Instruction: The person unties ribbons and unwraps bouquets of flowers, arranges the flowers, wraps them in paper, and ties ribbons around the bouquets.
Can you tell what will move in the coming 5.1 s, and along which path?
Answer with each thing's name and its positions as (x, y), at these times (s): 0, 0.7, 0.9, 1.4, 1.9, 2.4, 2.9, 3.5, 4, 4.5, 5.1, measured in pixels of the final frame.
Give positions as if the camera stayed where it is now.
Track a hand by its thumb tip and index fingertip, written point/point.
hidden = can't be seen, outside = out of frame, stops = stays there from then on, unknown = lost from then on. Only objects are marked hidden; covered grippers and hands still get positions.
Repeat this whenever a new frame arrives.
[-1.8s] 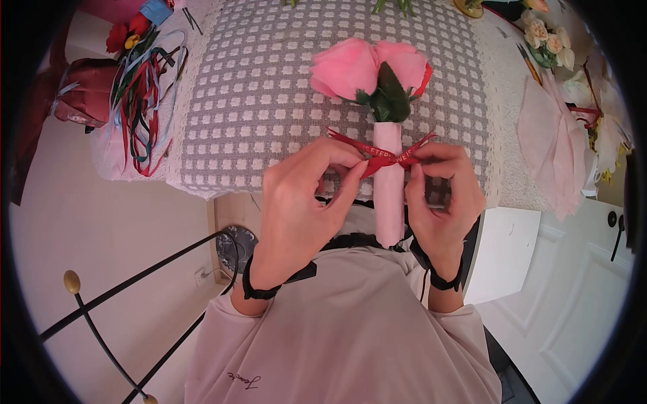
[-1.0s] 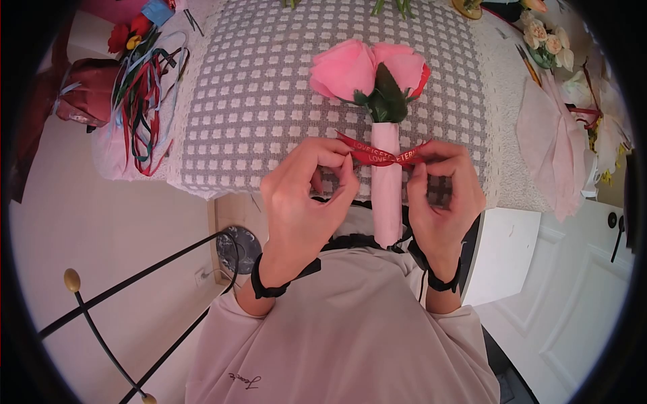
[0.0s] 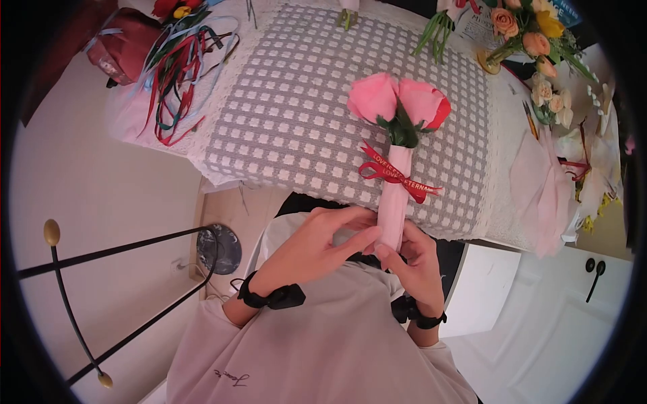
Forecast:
small pink and red rose bouquet: (399, 143) (369, 203) (373, 216) (367, 237) (355, 259) (342, 263) (335, 237) (335, 238) (336, 240) (338, 245) (347, 238)
red ribbon with gold lettering: (395, 177) (341, 237) (327, 248) hidden hidden hidden hidden hidden hidden hidden hidden
left hand: (375, 234)/(381, 221) (392, 262)/(387, 255) (384, 271)/(379, 255) (361, 277)/(362, 254) (369, 272)/(373, 241) (356, 263)/(355, 237) (354, 258)/(353, 227) (356, 250)/(353, 210) (360, 255)/(358, 223) (361, 259)/(357, 230) (362, 256)/(353, 222)
right hand: (375, 248)/(375, 225) (337, 282)/(333, 271) (333, 282)/(328, 276) (339, 280)/(332, 262) (427, 334)/(456, 285) (335, 303)/(334, 211) (355, 277)/(341, 267) (360, 290)/(340, 260) (358, 289)/(341, 269) (358, 294)/(351, 279) (374, 281)/(365, 264)

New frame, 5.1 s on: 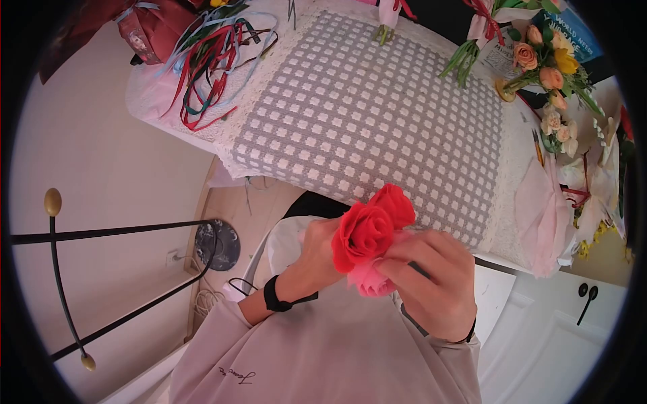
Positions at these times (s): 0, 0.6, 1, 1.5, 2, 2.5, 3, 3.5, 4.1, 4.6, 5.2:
small pink and red rose bouquet: (371, 240) (381, 241) (375, 248) (383, 252) (382, 255) (379, 252) (377, 251) (364, 261) (374, 251) (326, 225) (339, 171)
left hand: (378, 260)/(372, 228) (356, 275)/(375, 227) (364, 255)/(373, 237) (364, 261)/(373, 240) (369, 268)/(372, 245) (370, 261)/(378, 241) (371, 260)/(382, 242) (375, 278)/(380, 245) (366, 288)/(376, 243) (334, 297)/(342, 237) (389, 270)/(399, 197)
right hand: (395, 282)/(391, 264) (408, 282)/(405, 263) (395, 295)/(395, 273) (413, 282)/(415, 255) (396, 258)/(398, 244) (394, 265)/(396, 244) (394, 261)/(396, 237) (342, 299)/(381, 188) (428, 266)/(408, 182) (360, 263)/(364, 217) (353, 243)/(339, 229)

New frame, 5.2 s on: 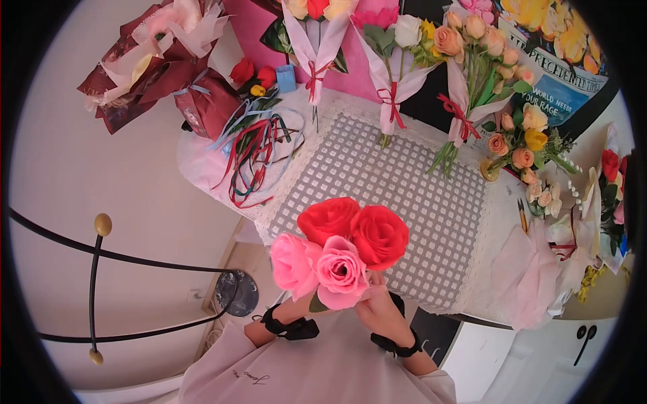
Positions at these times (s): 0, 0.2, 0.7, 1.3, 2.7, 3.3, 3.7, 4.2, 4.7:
small pink and red rose bouquet: (340, 252) (350, 253) (375, 286) (375, 276) (260, 57) (268, 51) stops
left hand: (366, 318)/(374, 273) (359, 318)/(363, 271) (367, 307)/(367, 261) (388, 293)/(383, 250) (277, 62)/(271, 75) (282, 54)/(280, 64) (286, 51)/(284, 63) (287, 56)/(285, 57) (285, 67)/(272, 53)
right hand: (348, 301)/(338, 291) (346, 295)/(340, 292) (350, 313)/(346, 301) (405, 313)/(418, 299) (394, 252)/(396, 247) stops

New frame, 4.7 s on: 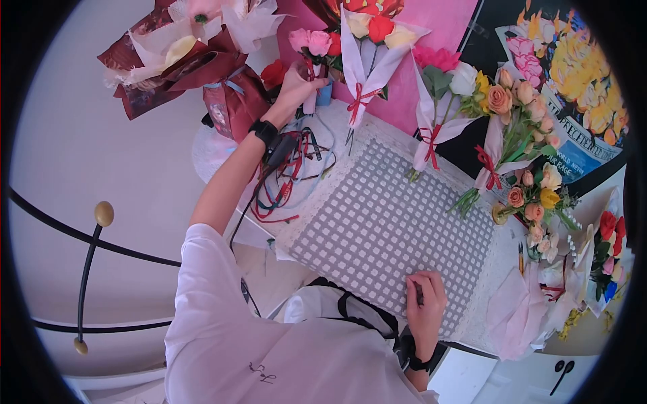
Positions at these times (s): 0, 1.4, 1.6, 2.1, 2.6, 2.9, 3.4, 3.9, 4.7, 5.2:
wrapped peach rose bouquet: (514, 129) (514, 129) (514, 129) (514, 129) (514, 129) (514, 129) (514, 129) (514, 129) (521, 141) (536, 138)
left hand: (328, 82)/(314, 64) (391, 260)/(376, 266) (387, 251)/(373, 255) (387, 257)/(366, 268) (377, 249)/(357, 268) (386, 244)/(367, 264) (388, 248)/(369, 268) (390, 256)/(369, 273) (392, 262)/(374, 276) (346, 217)/(333, 207)
right hand: (411, 283)/(414, 280) (415, 283)/(419, 280) (415, 283)/(419, 280) (412, 285)/(417, 280) (400, 295)/(404, 289) (395, 302)/(400, 295) (409, 295)/(415, 285) (472, 231)/(484, 206) (470, 205)/(486, 175) (479, 207)/(496, 177)

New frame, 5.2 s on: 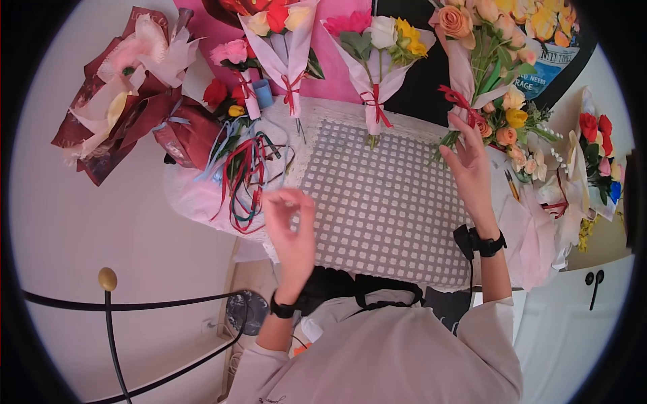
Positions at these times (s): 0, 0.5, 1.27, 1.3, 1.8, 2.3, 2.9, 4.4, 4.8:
wrapped peach rose bouquet: (479, 63) (486, 69) (474, 75) (474, 75) (466, 73) (461, 74) (445, 82) (487, 138) (480, 147)
left hand: (312, 203)/(296, 198) (275, 94)/(256, 86) (297, 93)/(286, 79) (296, 93)/(286, 79) (235, 102)/(217, 98) (242, 93)/(231, 96) (231, 87)/(223, 94) (245, 98)/(234, 81) (255, 90)/(249, 86)
right hand: (443, 149)/(450, 114) (437, 177)/(450, 134) (420, 187)/(432, 145) (420, 187)/(432, 145) (417, 185)/(425, 145) (418, 188)/(425, 148) (420, 191)/(429, 152) (448, 234)/(464, 202) (437, 240)/(453, 213)

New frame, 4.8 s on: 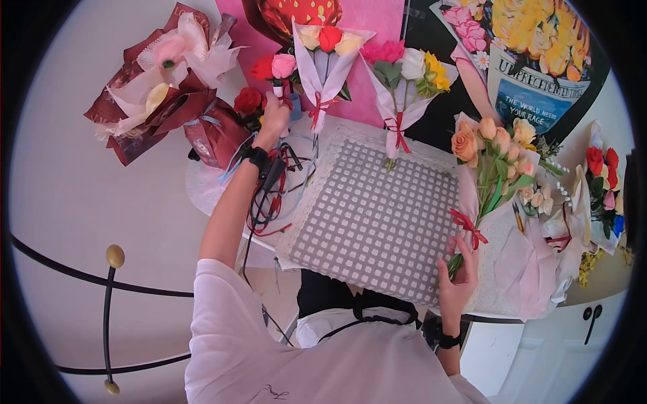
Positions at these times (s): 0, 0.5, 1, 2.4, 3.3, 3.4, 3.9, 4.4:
left hand: (286, 103)/(280, 98) (290, 94)/(276, 91) (289, 93)/(278, 87) (284, 115)/(263, 91) (411, 140)/(392, 120) (411, 143)/(400, 129) (402, 139)/(395, 129) (406, 140)/(396, 125)

